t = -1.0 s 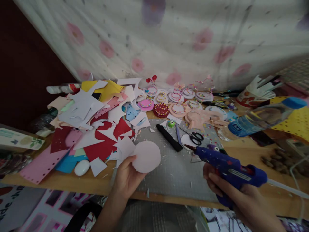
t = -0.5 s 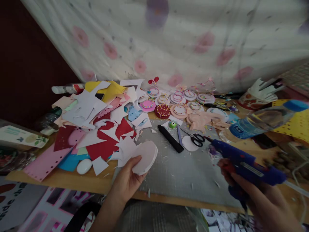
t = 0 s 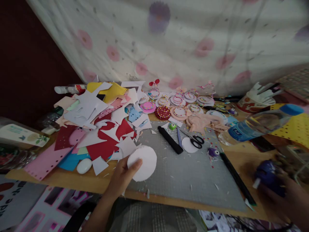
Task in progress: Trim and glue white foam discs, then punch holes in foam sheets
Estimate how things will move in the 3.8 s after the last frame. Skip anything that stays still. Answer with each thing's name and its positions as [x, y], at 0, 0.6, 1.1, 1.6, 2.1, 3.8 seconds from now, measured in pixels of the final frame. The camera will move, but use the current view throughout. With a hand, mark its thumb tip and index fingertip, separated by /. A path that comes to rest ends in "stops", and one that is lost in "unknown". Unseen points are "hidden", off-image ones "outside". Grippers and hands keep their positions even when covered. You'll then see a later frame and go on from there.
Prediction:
white foam disc: [142, 163] [142, 165] [141, 167] [145, 155] [159, 141] [146, 133]
blue hot glue gun: [270, 177] [259, 174] [251, 170] [253, 167] stops
left hand: [142, 159]/[144, 158] [142, 163]/[144, 164] [142, 164]/[143, 164] [144, 154]/[144, 156] [157, 141]/[157, 138] [145, 128]/[145, 128]
right hand: [257, 178]/[271, 180] [257, 183]/[261, 177] [252, 177]/[251, 170] [246, 166]/[251, 160] [163, 141]/[164, 141] [173, 136]/[176, 137]

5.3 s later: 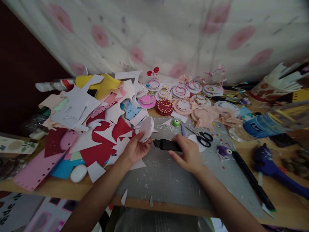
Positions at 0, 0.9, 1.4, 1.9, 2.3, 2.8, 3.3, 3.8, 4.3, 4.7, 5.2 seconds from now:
white foam disc: [146, 129] [151, 131] [150, 131] [147, 131] [150, 136] [151, 140] [161, 148] [155, 144] [152, 146] [149, 142] [155, 143]
black utility knife: [169, 146] [170, 142] [169, 141] [175, 134] [180, 128] [172, 133] [170, 135] [176, 141] [168, 145] [171, 142] [180, 133]
left hand: [145, 132]/[146, 132] [148, 132]/[151, 135] [149, 132]/[149, 135] [146, 131]/[145, 135] [150, 137]/[147, 132] [154, 142]/[152, 142] [161, 160]/[161, 146] [156, 156]/[158, 131] [159, 155]/[160, 132] [155, 147]/[158, 129] [157, 143]/[160, 139]

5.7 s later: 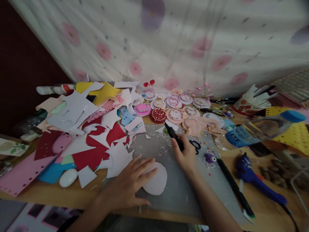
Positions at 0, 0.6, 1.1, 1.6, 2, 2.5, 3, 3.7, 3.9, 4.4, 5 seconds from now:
white foam disc: [155, 179] [156, 179] [156, 179] [156, 179] [157, 178] [148, 175] [151, 178] stops
black utility knife: [175, 137] [174, 138] [179, 134] [175, 137] [176, 136] [175, 140] [169, 192] [177, 185] [171, 183] [169, 188] [171, 188]
left hand: [151, 198]/[159, 169] [160, 168]/[157, 157] unknown
right hand: [172, 139]/[173, 137] [171, 141]/[171, 138] [179, 136]/[176, 140] [175, 137]/[173, 141] [176, 136]/[175, 141] [175, 146]/[173, 139] [175, 200]/[166, 179] [182, 193]/[175, 173] [178, 194]/[171, 173] [174, 197]/[167, 177] [176, 194]/[168, 174]

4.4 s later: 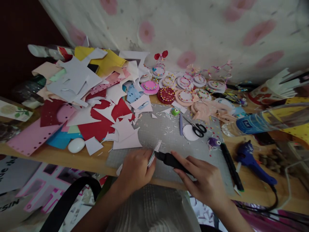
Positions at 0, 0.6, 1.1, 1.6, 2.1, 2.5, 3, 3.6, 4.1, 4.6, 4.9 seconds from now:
white foam disc: [154, 154] [153, 153] [153, 156] [161, 158] [155, 152] [158, 154] [157, 155] [154, 155] [153, 157] [150, 160] [151, 158]
black utility knife: [172, 162] [174, 163] [182, 149] [177, 152] [169, 167] [172, 171] [192, 157] [169, 173] [179, 170] [187, 154] [172, 174]
left hand: [152, 158]/[151, 161] [152, 158]/[151, 163] [152, 160]/[149, 165] [157, 161]/[160, 159] [149, 161]/[155, 143] [150, 162]/[158, 143] [149, 163]/[157, 145] [147, 164]/[155, 145] stops
right hand: [177, 170]/[172, 153] [178, 168]/[173, 150] [183, 156]/[181, 142] [177, 151]/[170, 140] [173, 174]/[168, 156] [178, 181]/[172, 161] [194, 165]/[194, 149] [173, 182]/[167, 162] [183, 174]/[178, 156] [186, 163]/[184, 148] [177, 180]/[169, 161]

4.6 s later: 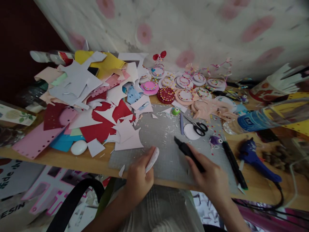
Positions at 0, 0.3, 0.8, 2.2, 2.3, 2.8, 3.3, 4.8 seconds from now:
white foam disc: [152, 160] [152, 159] [153, 157] [156, 163] [152, 156] [153, 152] [154, 158] [143, 147]
black utility knife: [188, 153] [174, 174] [174, 170] [183, 152] [184, 154] [168, 164] [192, 146] hidden
left hand: [147, 164]/[156, 148] [147, 165]/[155, 148] [148, 163]/[156, 146] [158, 164]/[164, 155] [153, 159]/[159, 146] [147, 158]/[153, 142] [150, 158]/[156, 144] [146, 150]/[142, 135]
right hand: [188, 162]/[186, 148] [179, 180]/[171, 160] [177, 175]/[170, 157] [174, 159]/[171, 152] [178, 161]/[174, 154] [171, 173]/[171, 159] [186, 151]/[186, 144] unknown

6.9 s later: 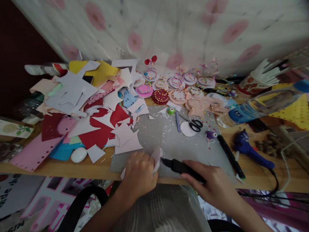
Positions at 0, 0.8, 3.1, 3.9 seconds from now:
white foam disc: [156, 159] [155, 158] [157, 150] [157, 119]
black utility knife: [182, 168] [189, 153] [203, 154] [184, 124]
left hand: [153, 166]/[152, 167] [153, 162]/[149, 168] [201, 177]/[195, 155] [157, 133]/[157, 113]
right hand: [184, 173]/[182, 164] [188, 156]/[187, 158] [201, 153]/[196, 146] [181, 127]/[180, 118]

